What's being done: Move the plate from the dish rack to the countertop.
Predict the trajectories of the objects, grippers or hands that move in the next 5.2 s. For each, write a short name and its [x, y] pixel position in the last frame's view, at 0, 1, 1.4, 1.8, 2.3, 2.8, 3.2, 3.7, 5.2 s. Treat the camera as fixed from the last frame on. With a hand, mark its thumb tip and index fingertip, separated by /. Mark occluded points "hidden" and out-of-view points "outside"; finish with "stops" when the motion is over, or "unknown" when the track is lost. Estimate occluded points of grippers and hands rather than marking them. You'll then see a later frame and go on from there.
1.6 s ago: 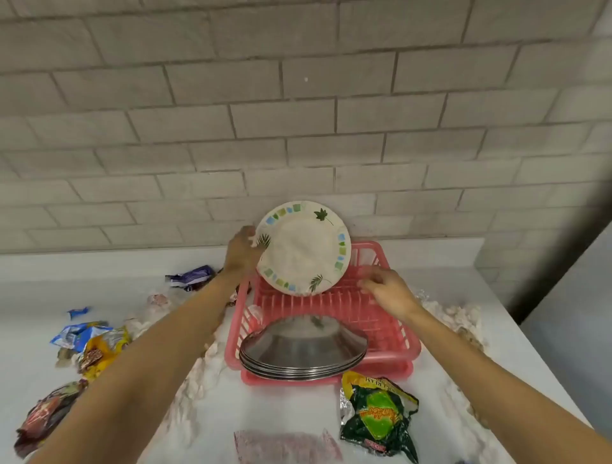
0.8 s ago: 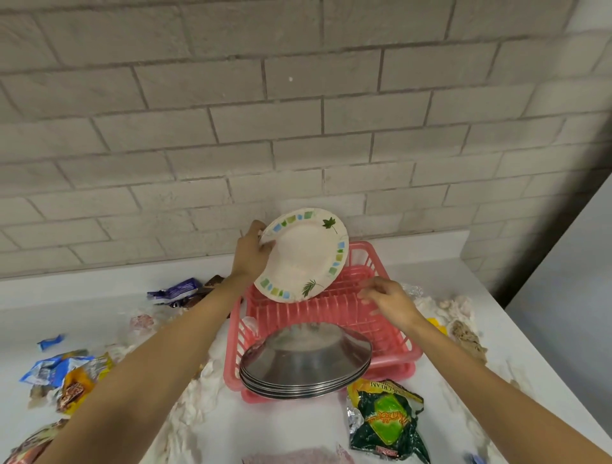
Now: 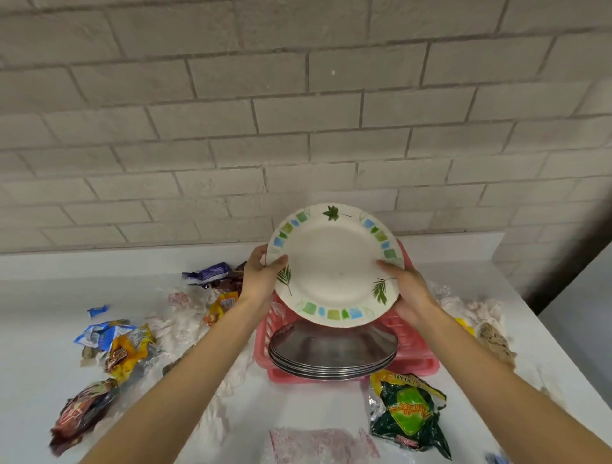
white leaf-patterned plate: [335, 265] [395, 262] [435, 246] [400, 261] [277, 288] [156, 355] [114, 382] [78, 419] [361, 276]
white leaf-patterned plate: hidden [382, 310] [413, 292] [389, 312] [279, 344] hidden hidden hidden [258, 366]
stainless steel plate: hidden hidden hidden [253, 311] [64, 404] outside outside outside [10, 459]
stainless steel plate: [333, 348] [349, 340] [334, 298] [220, 227] hidden hidden hidden hidden hidden
left hand: [285, 259]/[278, 250] [306, 347]/[341, 328] [282, 304]/[308, 276] [204, 300]/[192, 290] [17, 452]/outside outside outside outside [197, 373]/[204, 367]
right hand: [373, 267]/[373, 257] [432, 276]/[436, 267] [470, 266]/[477, 256] [433, 271]/[440, 260] [308, 292]/[312, 277] [197, 335]/[193, 322] [159, 352]/[149, 337] [127, 372]/[122, 330] [404, 253]/[408, 216]

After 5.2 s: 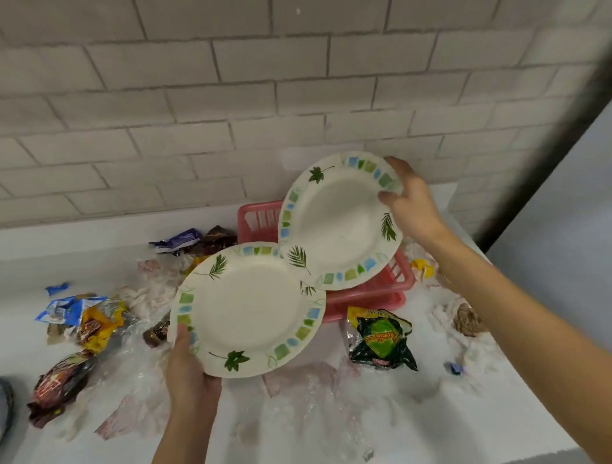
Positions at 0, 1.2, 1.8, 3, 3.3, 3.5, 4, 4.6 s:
white leaf-patterned plate: [341, 219] [374, 226] [377, 231] [389, 259] stops
white leaf-patterned plate: [249, 309] [271, 312] [272, 314] [294, 291] [325, 239] [348, 207] [367, 211] [358, 228]
left hand: [189, 320]/[196, 314] [220, 314]/[226, 307] [225, 320]/[223, 309] [245, 302]/[247, 290] [261, 297]/[258, 282] [278, 314]/[285, 300] [285, 310]/[285, 302] [282, 307]/[285, 299]
right hand: [381, 194]/[384, 158] [392, 201]/[386, 162] [398, 215]/[397, 174] [339, 262]/[336, 249] [363, 208]/[356, 187] [384, 173]/[379, 139] [388, 175]/[379, 132] [366, 194]/[364, 158]

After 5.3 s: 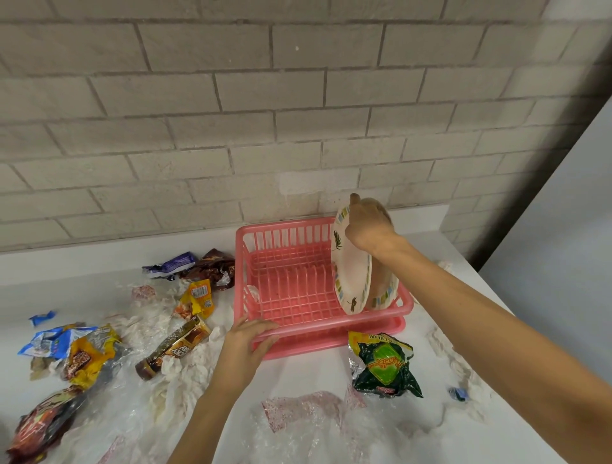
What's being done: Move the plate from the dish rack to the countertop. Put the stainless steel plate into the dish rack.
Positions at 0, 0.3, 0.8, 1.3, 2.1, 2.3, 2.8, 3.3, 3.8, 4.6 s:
white leaf-patterned plate: [351, 259] [351, 258] [345, 274] stops
stainless steel plate: hidden hidden outside outside outside outside outside [138, 344] [305, 239] [331, 256]
left hand: [277, 335]/[281, 326] [278, 333]/[279, 323] [272, 332]/[273, 321] [130, 406]/[136, 397] outside outside outside [60, 425]/[72, 422] [256, 325]/[260, 329] [285, 331]/[283, 324]
right hand: [360, 227]/[356, 202] [353, 224]/[348, 195] [285, 283]/[273, 271] [156, 381]/[146, 387] outside outside [56, 463]/outside [175, 333]/[168, 338] [335, 224]/[328, 216] [341, 231]/[340, 221]

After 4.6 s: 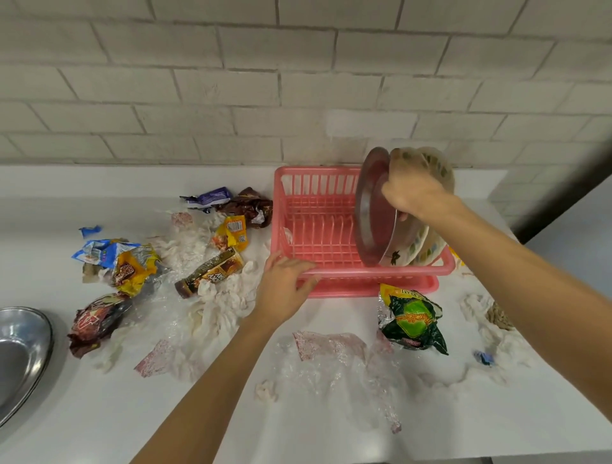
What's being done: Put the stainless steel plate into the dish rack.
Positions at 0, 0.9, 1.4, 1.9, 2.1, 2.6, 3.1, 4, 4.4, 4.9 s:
stainless steel plate: [374, 207] [366, 210] [367, 217] [366, 237] stops
stainless steel plate: [14, 362] [14, 362] [14, 362] [14, 362] [14, 362] outside outside [158, 288] [267, 226] [358, 176]
left hand: [321, 272]/[317, 266] [319, 271]/[316, 265] [305, 262]/[311, 256] [160, 303]/[168, 294] [47, 361]/[57, 356] outside outside [97, 365]/[126, 373] [222, 288]/[240, 301] [304, 274]/[308, 261]
right hand: [395, 177]/[394, 167] [373, 189]/[382, 171] [364, 182]/[362, 157] [218, 285]/[215, 290] [166, 320]/[161, 328] [117, 353]/[111, 361] [127, 348]/[121, 356] [190, 259]/[180, 258] [305, 198]/[298, 205] [403, 142]/[398, 142]

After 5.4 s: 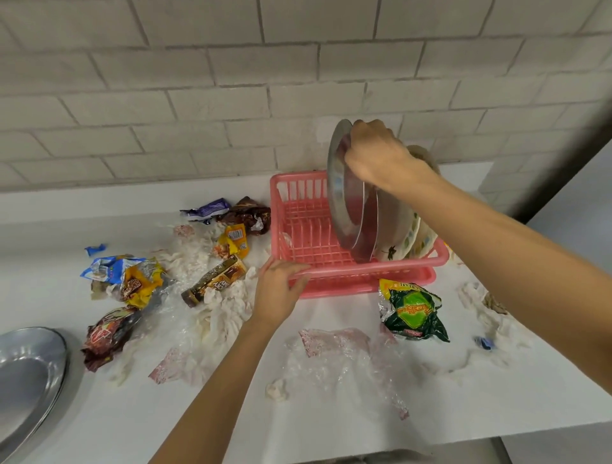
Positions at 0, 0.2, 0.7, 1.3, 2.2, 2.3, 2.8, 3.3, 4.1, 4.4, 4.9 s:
stainless steel plate: [345, 187] [342, 200] [334, 212] [333, 215] [322, 253] stops
stainless steel plate: [24, 390] [24, 390] [24, 390] [24, 390] [24, 390] [24, 390] [24, 390] outside [97, 324] [197, 278] [313, 189]
left hand: [310, 274]/[312, 266] [311, 275]/[312, 267] [309, 274]/[311, 265] [309, 275]/[310, 264] [139, 350]/[152, 347] [101, 383]/[116, 378] outside outside [70, 397]/[89, 379] [178, 340]/[184, 326] [267, 285]/[270, 267]
right hand: [357, 145]/[357, 144] [354, 161]/[349, 158] [351, 179]/[347, 168] [340, 184]/[340, 161] [194, 327]/[198, 333] [171, 346]/[173, 352] [123, 389]/[124, 400] [135, 374]/[133, 386] [169, 280]/[163, 273] [250, 255]/[240, 230] [347, 157]/[334, 111]

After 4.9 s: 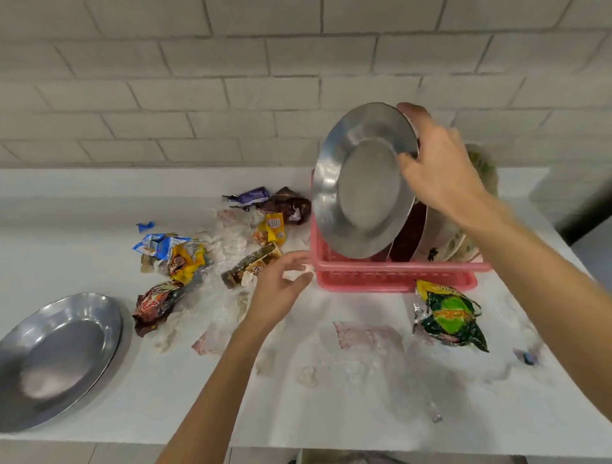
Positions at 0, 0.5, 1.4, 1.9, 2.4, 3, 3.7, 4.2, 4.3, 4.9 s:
stainless steel plate: [365, 181] [378, 178] [374, 213] [374, 208] [378, 184] stops
stainless steel plate: [54, 360] [54, 360] [54, 360] [54, 360] [54, 360] [54, 360] [33, 359] [45, 379] [55, 371] [215, 214]
left hand: [310, 272]/[313, 255] [337, 273]/[342, 259] [339, 270]/[341, 258] [338, 270]/[341, 256] [308, 273]/[317, 272] [94, 376]/[103, 369] [57, 400]/[65, 390] [80, 402]/[89, 388] [64, 401]/[74, 387] [185, 290]/[195, 276]
right hand: [408, 150]/[400, 102] [405, 134]/[398, 99] [378, 177]/[368, 176] [380, 161]/[371, 157] [322, 216]/[325, 214] [179, 352]/[170, 343] [153, 357]/[150, 351] [107, 355]/[102, 347] [110, 350]/[102, 338] [236, 177]/[224, 133]

